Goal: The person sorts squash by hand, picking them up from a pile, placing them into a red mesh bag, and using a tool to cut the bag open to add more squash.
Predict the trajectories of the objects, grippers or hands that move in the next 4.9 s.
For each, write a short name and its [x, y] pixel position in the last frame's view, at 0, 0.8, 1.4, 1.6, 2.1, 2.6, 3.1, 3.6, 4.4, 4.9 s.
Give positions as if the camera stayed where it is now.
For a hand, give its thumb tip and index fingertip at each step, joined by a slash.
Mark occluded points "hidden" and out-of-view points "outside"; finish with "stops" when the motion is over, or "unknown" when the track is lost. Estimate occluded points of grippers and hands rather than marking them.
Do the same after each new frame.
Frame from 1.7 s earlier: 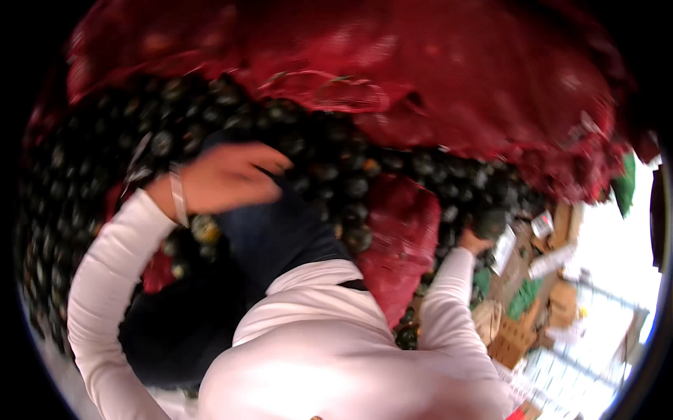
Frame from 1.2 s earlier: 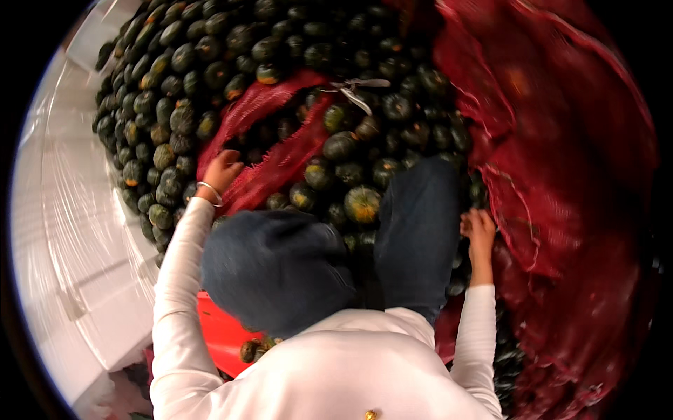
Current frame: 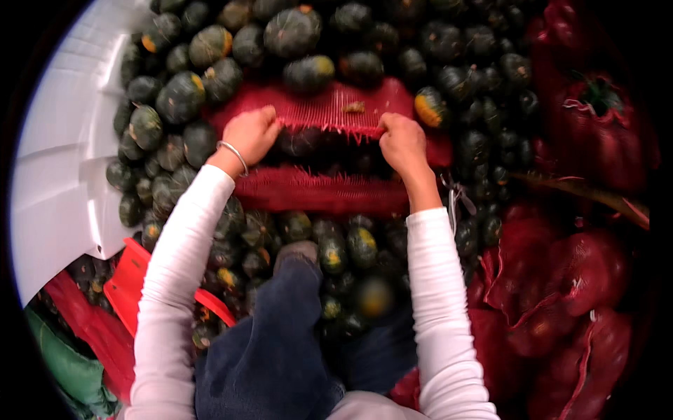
slit red mesh bag: [331, 145] [335, 150] [335, 150] [335, 150] [335, 150] [335, 150] [335, 150] [335, 150] [335, 150] [323, 157]
flat grey-green squash: hidden hidden [285, 188] [300, 204] [403, 322] hidden hidden hidden hidden hidden
green squash with pale stem: hidden hidden [380, 211] [389, 225] [449, 326] hidden hidden hidden hidden hidden
left hand: [281, 117]/[270, 119] [261, 149]/[275, 133] [263, 168]/[297, 169] [273, 174]/[305, 174] [334, 198]/[335, 173] [348, 144]/[335, 119] [361, 230]/[383, 210] [330, 152]/[320, 119] [210, 125]/[220, 116] [308, 228]/[303, 218]
right hand: [387, 127]/[383, 125] [288, 172]/[286, 153] [395, 218]/[390, 187] [407, 229]/[386, 204] [453, 308]/[427, 297] outside [406, 281]/[427, 240] outside [342, 176]/[342, 168] [335, 183]/[324, 158]

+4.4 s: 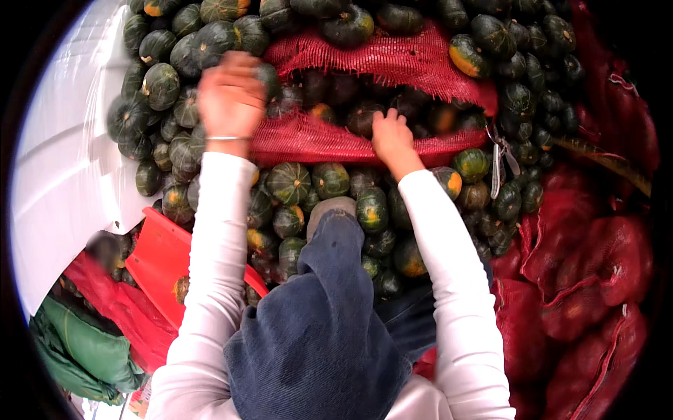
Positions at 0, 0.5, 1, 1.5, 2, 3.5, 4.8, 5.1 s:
dark green squash with stem: hidden [350, 121] [402, 136] [465, 206] [451, 221] [500, 294] [421, 358] hidden
left hand: [225, 76]/[234, 65] [340, 182]/[333, 171] [326, 133]/[337, 120] [332, 127]/[339, 120] [325, 129]/[342, 120] [368, 148]/[374, 133] [436, 401]/[448, 386] [533, 323]/[533, 303]
right hand: [374, 127]/[374, 118] [366, 135]/[353, 109] [412, 149]/[412, 119] [470, 221]/[478, 194] [456, 232]/[465, 210] [479, 282]/[465, 259] [418, 378]/[432, 371] [374, 408]/[386, 397]

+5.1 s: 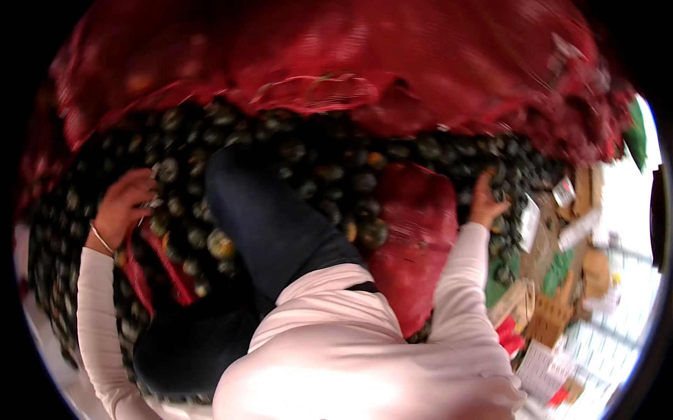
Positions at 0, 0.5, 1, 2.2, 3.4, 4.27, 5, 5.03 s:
slit red mesh bag: [156, 271] [156, 271] [153, 307] [175, 287] stops
dark green squash: [188, 339] [188, 339] [188, 339] [171, 317] hidden hidden hidden hidden
pale-striped green squash: hidden hidden hidden hidden [181, 316] [208, 330] [214, 325] [209, 324]
left hand: [147, 193]/[156, 177] [172, 323]/[177, 322] [217, 309]/[202, 307] [162, 335]/[161, 321] [171, 316]/[176, 311] [200, 342]/[196, 320] [213, 335]/[209, 325] [211, 336]/[207, 326]
right hand: [514, 195]/[500, 175] [228, 168]/[236, 172] [197, 282]/[199, 279] [155, 294]/[159, 287] [181, 271]/[173, 252] [173, 273]/[164, 264] [171, 252]/[166, 245] [170, 253]/[166, 248]

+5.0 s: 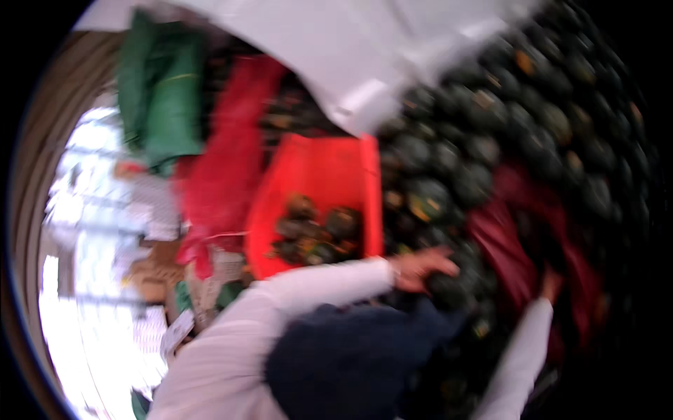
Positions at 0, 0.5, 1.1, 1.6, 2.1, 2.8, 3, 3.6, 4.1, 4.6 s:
pale-striped green squash: [457, 281] [467, 253] [399, 253] [407, 252] [400, 253] [496, 278] [504, 407] hidden hidden hidden
striped olive-green squash: hidden [485, 299] [417, 299] [418, 303] [417, 295] hidden hidden hidden hidden hidden
dark green squash: [515, 217] [515, 217] [502, 210] [600, 246] hidden hidden hidden hidden hidden hidden
dark green squash: hidden hidden hidden hidden hidden [499, 334] [487, 408] hidden hidden hidden
left hand: [449, 267]/[464, 260] [459, 227]/[487, 253] [417, 248]/[415, 275] [423, 268]/[424, 272] [404, 236]/[417, 265] [506, 259]/[515, 269] [503, 416]/[516, 394] outside [507, 251]/[512, 246] [551, 278]/[577, 256]
right hand: [542, 260]/[549, 257] [491, 308]/[498, 296] [501, 207]/[510, 190] [574, 268]/[566, 255] [503, 237]/[510, 217] [518, 347]/[516, 317] outside/[497, 399] [239, 416]/outside outside [558, 289]/[577, 307]

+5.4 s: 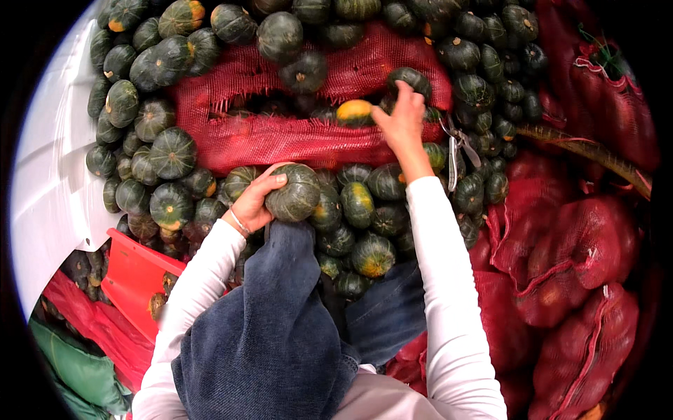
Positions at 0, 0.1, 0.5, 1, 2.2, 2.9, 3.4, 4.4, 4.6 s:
ribbed olive-green squash: [293, 192] [294, 187] [277, 174] [285, 177] [373, 210] [379, 244] [369, 224] [308, 220] [310, 218]
small yellow and green squash: [355, 111] [338, 118] [323, 134] hidden hidden hidden hidden hidden hidden
dark green squash: hidden hidden [256, 96] [256, 96] [271, 91] hidden hidden hidden hidden
green squash with yellowish patch: hidden hidden hidden hidden hidden [302, 107] [247, 107] hidden hidden
left hand: [285, 177]/[302, 166] [283, 172]/[298, 161] [267, 162]/[283, 153] [274, 165]/[288, 154] [268, 67]/[274, 67] [298, 121]/[309, 91] [225, 106]/[247, 88] [273, 127]/[273, 122] [282, 141]/[289, 121]
right hand: [372, 112]/[392, 90] [342, 122]/[359, 101] [320, 149]/[339, 124] [361, 105]/[379, 83] [374, 218]/[381, 183] [382, 247]/[392, 219] [373, 232]/[383, 200] [302, 218]/[311, 178] [303, 218]/[316, 176]

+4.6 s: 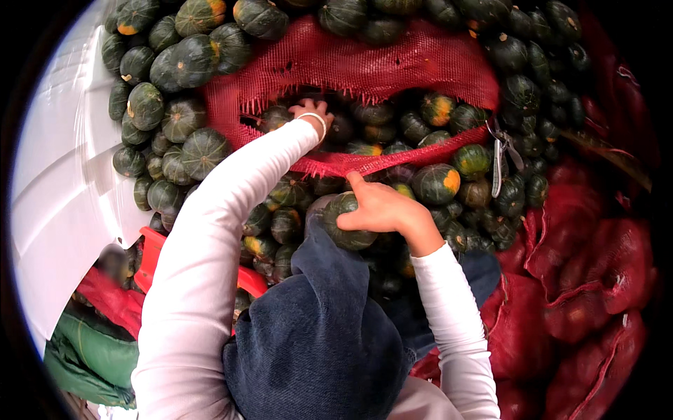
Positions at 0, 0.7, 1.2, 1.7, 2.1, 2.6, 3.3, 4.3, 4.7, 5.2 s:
slit red mesh bag: [349, 100] [351, 101] [349, 100] [348, 96] [348, 98] [340, 95] [346, 94] [346, 94] [346, 94] [369, 93]
ribbed olive-green squash: [349, 220] [350, 214] [348, 214] [347, 213] [350, 210] [349, 210] [399, 162] [467, 273] [456, 271] [452, 288]
green squash with orange underside: hidden [274, 123] [276, 111] [307, 111] [309, 128] [91, 99] hidden hidden hidden hidden
striped olive-green squash: hidden hidden hidden hidden hidden hidden [344, 167] [415, 262] [406, 259] [404, 274]
left hand: [317, 134]/[324, 113] [286, 40]/[302, 37] [283, 123]/[285, 99] [259, 91]/[311, 85] [278, 120]/[306, 98] [78, 115]/[109, 67] [334, 212]/[319, 147] [273, 109]/[272, 99] [281, 118]/[286, 101] [395, 48]/[394, 43]
right hand: [342, 222]/[355, 176] [346, 215]/[355, 179] [343, 215]/[352, 178] [344, 216]/[352, 176] [347, 213]/[352, 172] [348, 215]/[352, 165] [428, 169]/[382, 139] [454, 245]/[451, 250] [474, 263]/[448, 242] [474, 280]/[433, 265]

